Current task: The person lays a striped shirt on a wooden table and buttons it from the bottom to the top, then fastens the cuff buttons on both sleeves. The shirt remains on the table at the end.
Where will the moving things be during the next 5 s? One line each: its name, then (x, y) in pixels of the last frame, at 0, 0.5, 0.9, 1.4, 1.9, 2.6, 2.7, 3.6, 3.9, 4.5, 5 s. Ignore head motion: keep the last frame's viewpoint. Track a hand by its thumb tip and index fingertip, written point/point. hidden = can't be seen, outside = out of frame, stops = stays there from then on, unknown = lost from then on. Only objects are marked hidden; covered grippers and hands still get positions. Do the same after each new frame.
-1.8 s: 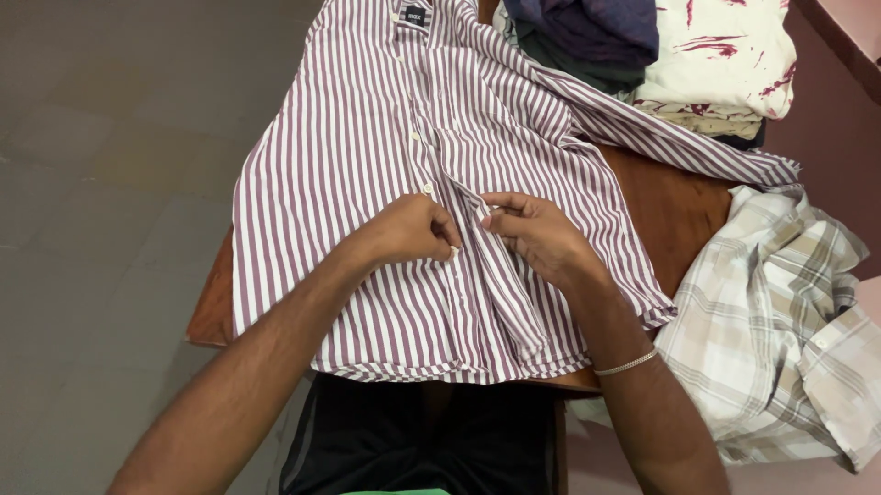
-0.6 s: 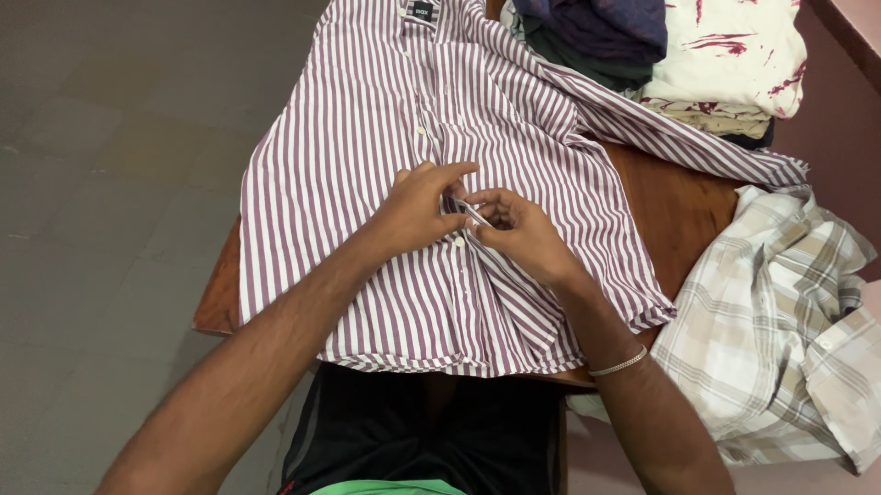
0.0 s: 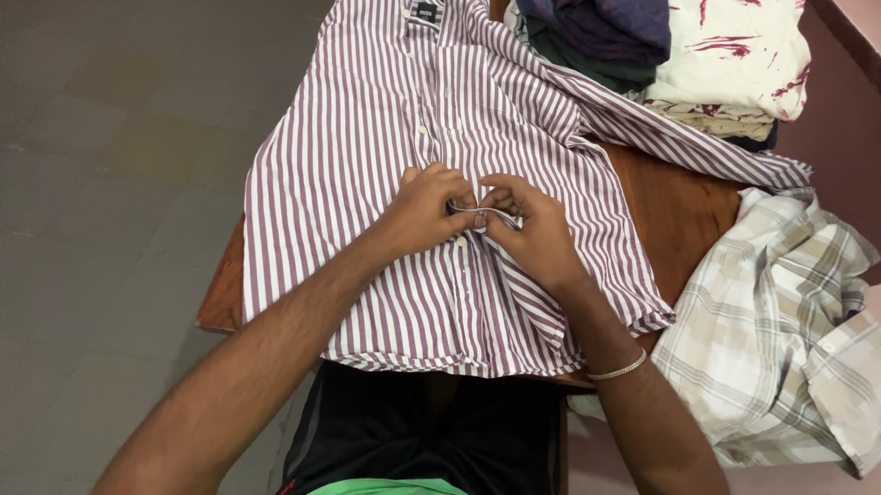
left hand: (477, 221)/(469, 216) (480, 226)/(471, 222) (476, 226)/(467, 219) (467, 228)/(461, 231) (469, 223)/(465, 220) (468, 220)/(465, 223) (469, 219)/(465, 221) (462, 229)/(469, 225) stops
right hand: (488, 218)/(483, 184) (487, 215)/(486, 183) (448, 278)/(453, 258) (457, 252)/(460, 239) (456, 252)/(453, 239) (473, 235)/(475, 227) (475, 234)/(477, 229) (475, 234)/(480, 238) (473, 233)/(480, 236) (471, 236)/(492, 194) (476, 237)/(493, 202)

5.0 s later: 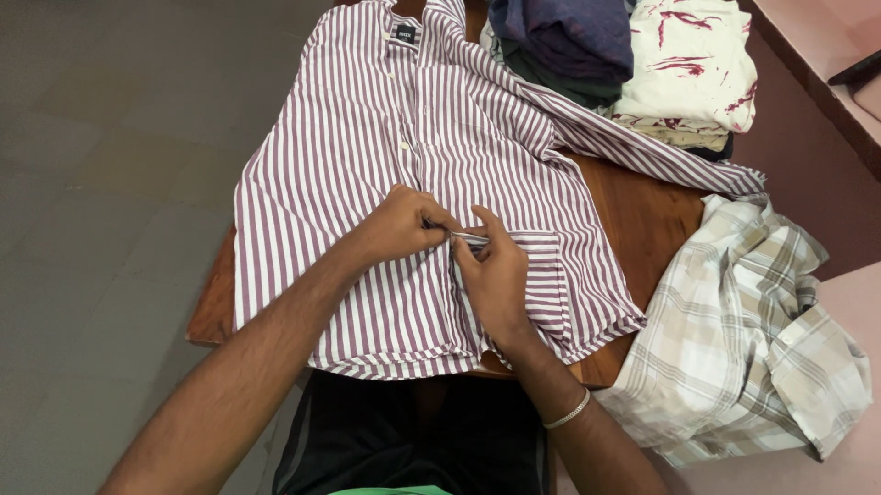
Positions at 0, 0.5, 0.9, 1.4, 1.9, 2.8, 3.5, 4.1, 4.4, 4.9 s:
left hand: (441, 237)/(457, 228) (456, 224)/(453, 234) (458, 217)/(444, 228) (414, 200)/(407, 204) (413, 207)/(411, 198) (409, 195)/(408, 196) (426, 186)/(429, 180) (429, 186)/(432, 181) (427, 183)/(427, 184) (422, 189)/(418, 189)
right hand: (460, 243)/(475, 210) (462, 238)/(470, 219) (458, 239)/(466, 226) (481, 279)/(493, 266) (470, 221)/(469, 214) (451, 189)/(453, 176) (450, 179)/(448, 173) (446, 184)/(447, 172) (451, 182)/(442, 168) (437, 190)/(438, 166)

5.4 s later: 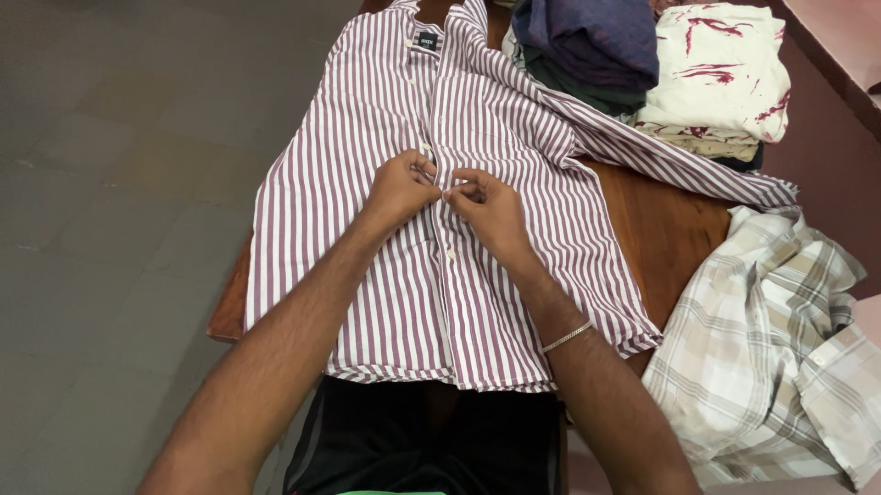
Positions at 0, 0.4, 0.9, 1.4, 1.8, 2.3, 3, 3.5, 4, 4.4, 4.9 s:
maroon and white striped shirt: (445, 186) (445, 186) (446, 186) (444, 185) (442, 188) (452, 209) (452, 224) stops
left hand: (435, 193)/(431, 177) (437, 192)/(434, 181) (439, 195)/(434, 190) (438, 194)/(435, 187) (433, 208)/(429, 174) (443, 230)/(431, 199) (428, 205)/(419, 207) (432, 184)/(429, 192) (427, 193)/(424, 192) (436, 190)/(435, 190) (435, 187)/(434, 188)
right hand: (452, 196)/(456, 175) (453, 198)/(455, 171) (451, 197)/(456, 178) (453, 193)/(455, 181) (475, 186)/(477, 179) (514, 235)/(528, 210) (480, 223)/(496, 198) (434, 191)/(453, 169) (456, 183)/(458, 176) (454, 188)/(458, 176) (454, 186)/(451, 172)

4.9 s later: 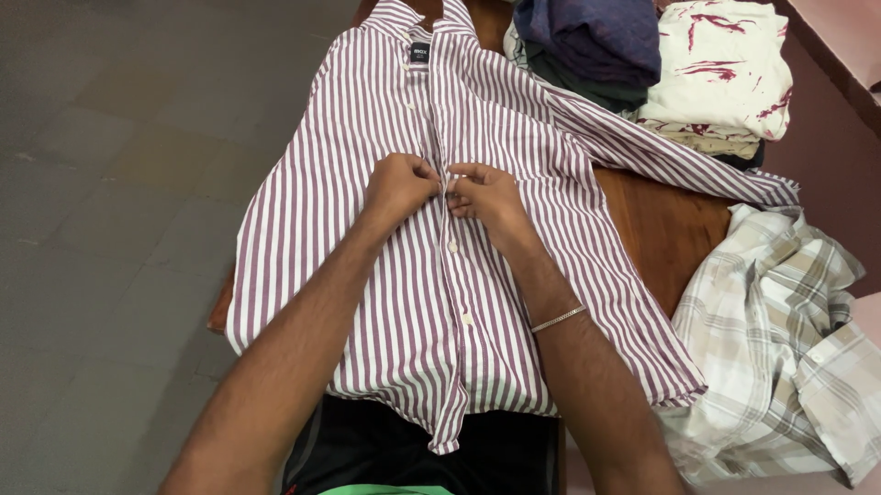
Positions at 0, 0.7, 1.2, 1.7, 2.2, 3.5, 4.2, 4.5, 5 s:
maroon and white striped shirt: (449, 219) (448, 220) (447, 222) (447, 221) (448, 222) (454, 253) (451, 250) stops
left hand: (436, 186)/(435, 187) (438, 189)/(430, 189) (438, 192)/(424, 170) (434, 188)/(430, 163) (425, 182)/(418, 153) (446, 244)/(419, 207) (436, 185)/(427, 187) (441, 183)/(430, 192) (432, 199)/(424, 198)
right hand: (455, 185)/(452, 171) (447, 194)/(446, 176) (445, 194)/(443, 180) (451, 189)/(446, 182) (464, 176)/(459, 170) (487, 246)/(518, 215) (428, 214)/(447, 180) (440, 200)/(447, 181) (458, 183)/(458, 174)

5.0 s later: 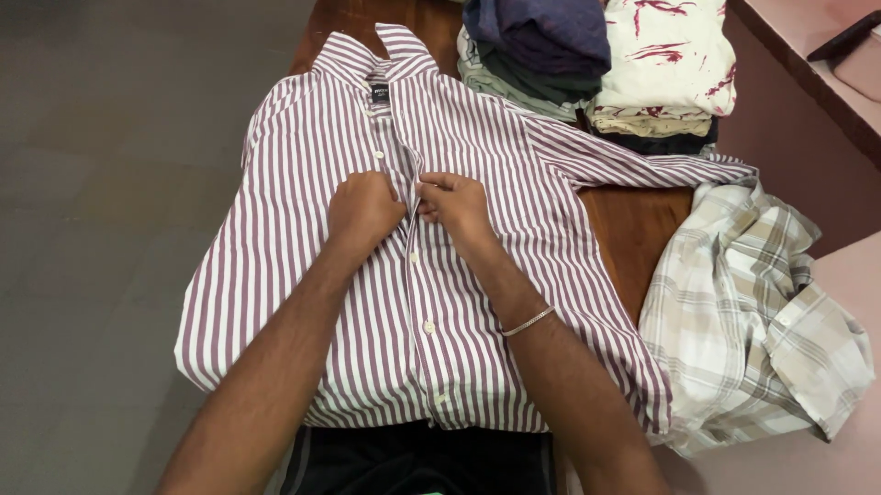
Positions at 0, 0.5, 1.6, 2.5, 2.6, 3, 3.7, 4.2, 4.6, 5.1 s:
maroon and white striped shirt: (417, 254) (417, 254) (420, 251) (417, 256) (417, 256) (417, 256) (418, 258) (418, 260) (425, 274) (429, 291)
left hand: (397, 206)/(389, 206) (396, 195)/(401, 193) (403, 197)/(407, 192) (404, 195)/(398, 199) (405, 196)/(397, 196) (407, 198)/(392, 178) (404, 198)/(394, 176) (389, 199)/(375, 170) (396, 226)/(377, 194) (392, 195)/(377, 199)
right hand: (421, 188)/(420, 179) (422, 189)/(419, 181) (424, 197)/(424, 184) (419, 198)/(415, 183) (418, 198)/(415, 184) (417, 200)/(412, 185) (414, 199)/(413, 185) (429, 195)/(447, 165) (434, 227)/(455, 195) (441, 250)/(461, 217)

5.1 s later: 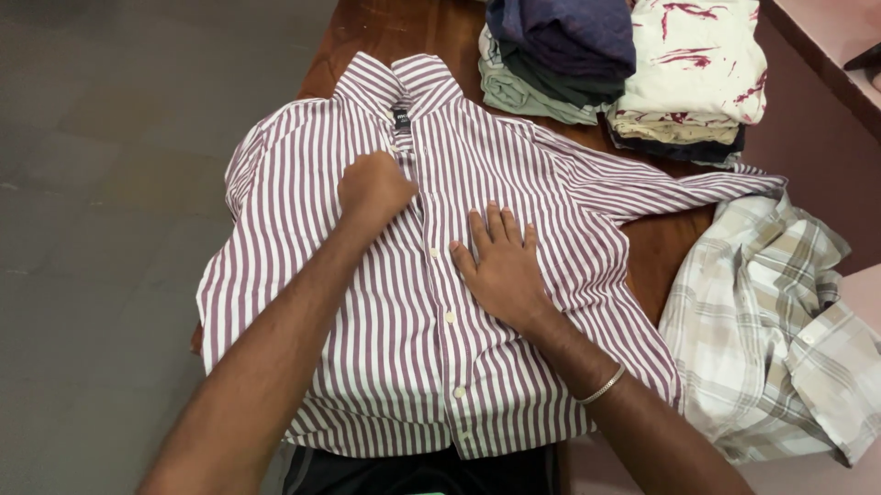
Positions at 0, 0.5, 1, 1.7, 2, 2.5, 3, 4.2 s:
maroon and white striped shirt: (443, 286) (437, 282) (439, 274) stops
left hand: (410, 187)/(395, 191) (405, 194)/(389, 197) (403, 178)/(405, 177) (406, 173)/(409, 169) (405, 174)/(408, 170) (411, 167)/(408, 176) (405, 176)/(397, 167) (400, 177)/(393, 163)
right hand: (458, 246)/(479, 213) (422, 219)/(444, 182) (439, 185)/(447, 169) (432, 171)/(436, 155) (427, 175)/(429, 159) (431, 180)/(425, 158) (424, 179)/(424, 161) (421, 186)/(417, 165)

